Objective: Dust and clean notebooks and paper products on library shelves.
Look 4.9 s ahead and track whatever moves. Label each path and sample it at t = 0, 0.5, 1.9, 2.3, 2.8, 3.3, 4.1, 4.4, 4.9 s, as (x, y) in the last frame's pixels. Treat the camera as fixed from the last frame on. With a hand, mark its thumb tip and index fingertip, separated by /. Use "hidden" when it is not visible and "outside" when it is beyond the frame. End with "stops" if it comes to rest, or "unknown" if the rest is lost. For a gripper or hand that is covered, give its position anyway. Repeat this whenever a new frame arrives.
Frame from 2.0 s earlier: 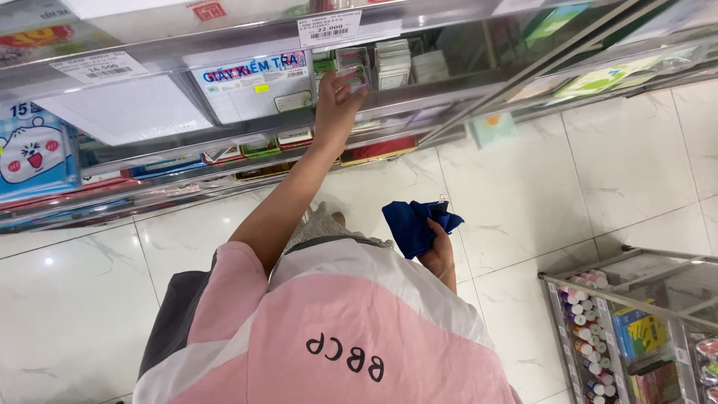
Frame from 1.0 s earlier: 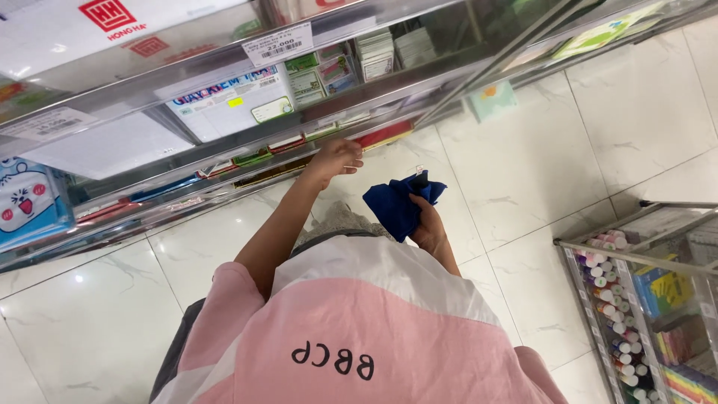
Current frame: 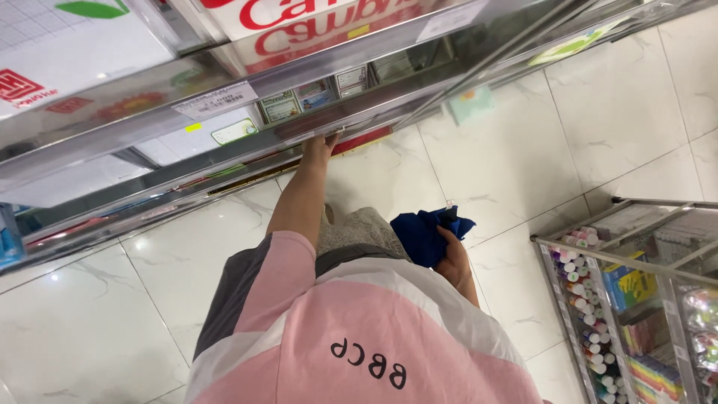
blue cleaning cloth: (427, 235) (442, 185) (459, 202) (429, 214) (438, 227) (467, 233) (547, 262) (590, 289) (596, 292)
pack of colorful name labels: hidden (333, 172) (426, 198) (366, 176) (317, 133) hidden hidden hidden hidden
left hand: (319, 122)/(319, 125) (319, 194)/(317, 180) (399, 217)/(401, 206) (354, 197)/(353, 190) (311, 129)/(312, 127) (336, 140)/(342, 146) (549, 256)/(553, 252) (588, 287)/(590, 279) (603, 280)/(605, 261)
right hand: (439, 228)/(428, 226) (442, 183)/(436, 169) (432, 206)/(424, 192) (437, 210)/(429, 204) (449, 225)/(442, 221) (463, 240)/(465, 227) (559, 287)/(581, 269) (566, 303)/(610, 280) (606, 305)/(605, 285)

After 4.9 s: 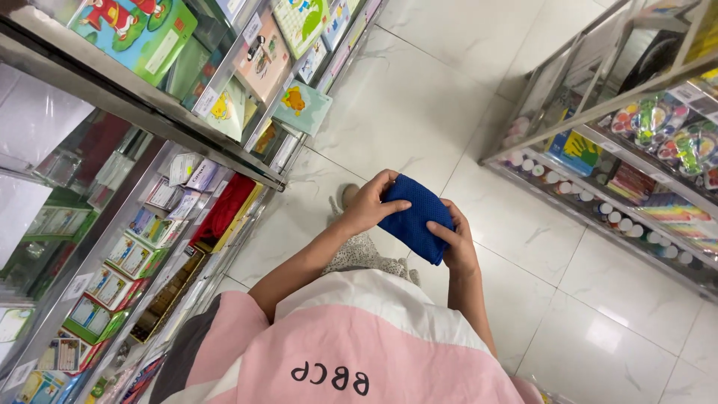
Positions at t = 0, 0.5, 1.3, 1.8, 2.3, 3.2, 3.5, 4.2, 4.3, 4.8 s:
blue cleaning cloth: (417, 217) (416, 134) (411, 76) (408, 65) (427, 42) outside outside outside outside outside
left hand: (410, 204)/(405, 184) (405, 120)/(390, 91) outside outside outside outside/(510, 5) outside/(510, 3) outside outside outside
right hand: (430, 224)/(428, 203) (428, 139)/(420, 132) (427, 69)/(420, 71) (423, 57)/(416, 60) (441, 33)/(435, 37) outside outside outside outside outside

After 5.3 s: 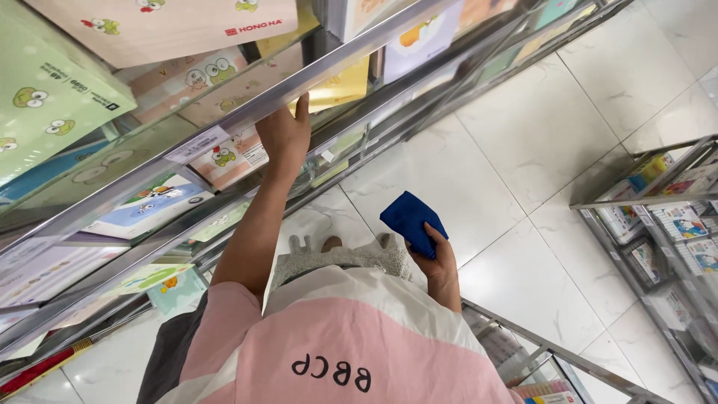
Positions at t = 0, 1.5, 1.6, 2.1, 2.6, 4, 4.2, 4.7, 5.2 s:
blue cleaning cloth: (413, 222) (477, 207) (480, 205) (486, 182) (510, 210) (582, 188) (568, 160) (496, 215) (500, 180)
lavender capybara notebook: (421, 39) (446, 19) (448, 22) (429, 23) (447, 39) (548, 194) (525, 219) (474, 132) (422, 38)
left hand: (311, 99)/(289, 92) (421, 57)/(413, 54) (420, 67)/(416, 56) (410, 52)/(398, 45) (422, 86)/(412, 69) (495, 210)/(500, 189) (478, 214)/(482, 203) (438, 168)/(435, 162) (398, 57)/(390, 53)
right hand: (427, 225)/(424, 219) (493, 209)/(485, 205) (499, 206)/(491, 201) (506, 185)/(496, 179) (528, 213)/(518, 207) (560, 197)/(571, 187) (591, 208)/(572, 190) (520, 186)/(491, 174) (525, 183)/(505, 174)

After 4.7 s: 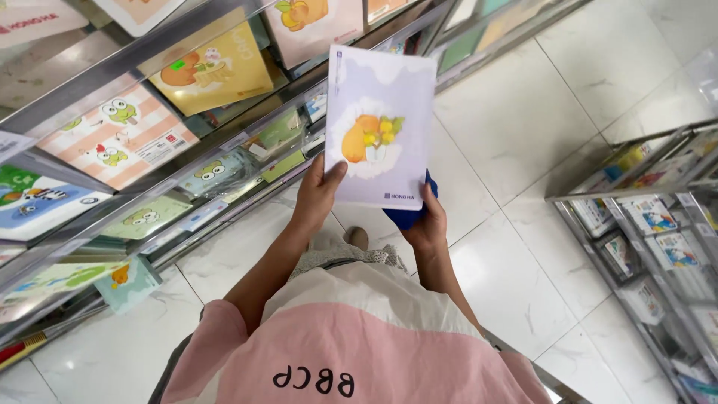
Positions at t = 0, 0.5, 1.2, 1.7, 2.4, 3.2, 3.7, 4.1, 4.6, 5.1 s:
blue cleaning cloth: (409, 213) (421, 177) (430, 182) (390, 173) (322, 176) (328, 180) (293, 159) (202, 153) (184, 151) (241, 197)
lavender capybara notebook: (378, 127) (318, 26) (320, 33) (313, 17) stops
peach striped frog notebook: (118, 132) (118, 132) (118, 132) (118, 132) (118, 132) (118, 132) (118, 132) (118, 132) (118, 132) (152, 166)
left hand: (345, 165)/(347, 158) (297, 46)/(293, 42) (319, 61)/(270, 55) (304, 144)/(278, 129) (162, 15)/(36, 1) (134, 30)/(107, 37) (197, 199)/(193, 191) (162, 209)/(164, 197) (146, 195)/(160, 181) (185, 219)/(188, 203)
right hand: (431, 184)/(407, 170) (442, 180)/(429, 170) (448, 182)/(436, 174) (405, 166)/(395, 161) (334, 167)/(320, 161) (340, 171)/(328, 166) (298, 150)/(292, 137) (205, 149)/(198, 132) (183, 140)/(184, 126) (237, 181)/(235, 173)

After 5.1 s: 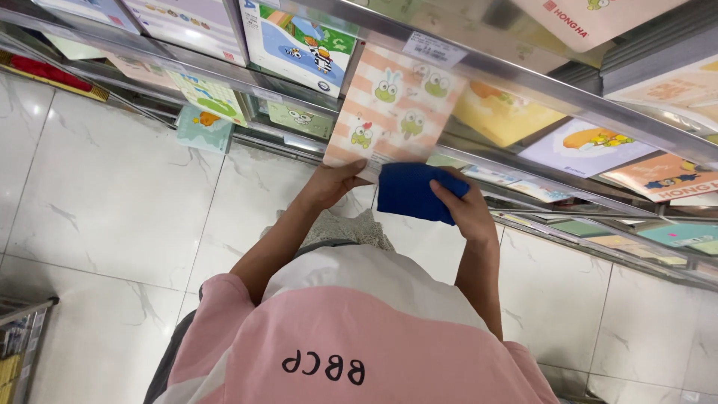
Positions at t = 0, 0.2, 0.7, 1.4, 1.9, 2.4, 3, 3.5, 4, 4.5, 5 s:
blue cleaning cloth: (418, 192) (467, 177) (384, 191) (444, 183) (361, 226) (451, 224) (474, 152) (452, 90) (473, 137) (349, 203) (233, 235)
peach striped frog notebook: (393, 112) (372, 140) (397, 168) (399, 197) (430, 201) (406, 185) (426, 104) (400, 68) (396, 53) stops
left hand: (360, 160)/(368, 151) (341, 195)/(344, 181) (373, 241)/(368, 211) (387, 265)/(377, 235) (391, 262)/(386, 239) (374, 248)/(370, 231) (392, 197)/(389, 182) (390, 120)/(380, 99) (397, 119)/(378, 94) (297, 271)/(299, 266) (271, 336)/(276, 336)
right hand: (435, 182)/(432, 173) (487, 176)/(487, 162) (381, 231)/(379, 186) (440, 203)/(442, 169) (457, 233)/(444, 186) (447, 208)/(426, 184) (442, 153)/(461, 125) (430, 83)/(445, 69) (474, 151)/(488, 136) (359, 196)/(353, 185) (235, 225)/(224, 219)

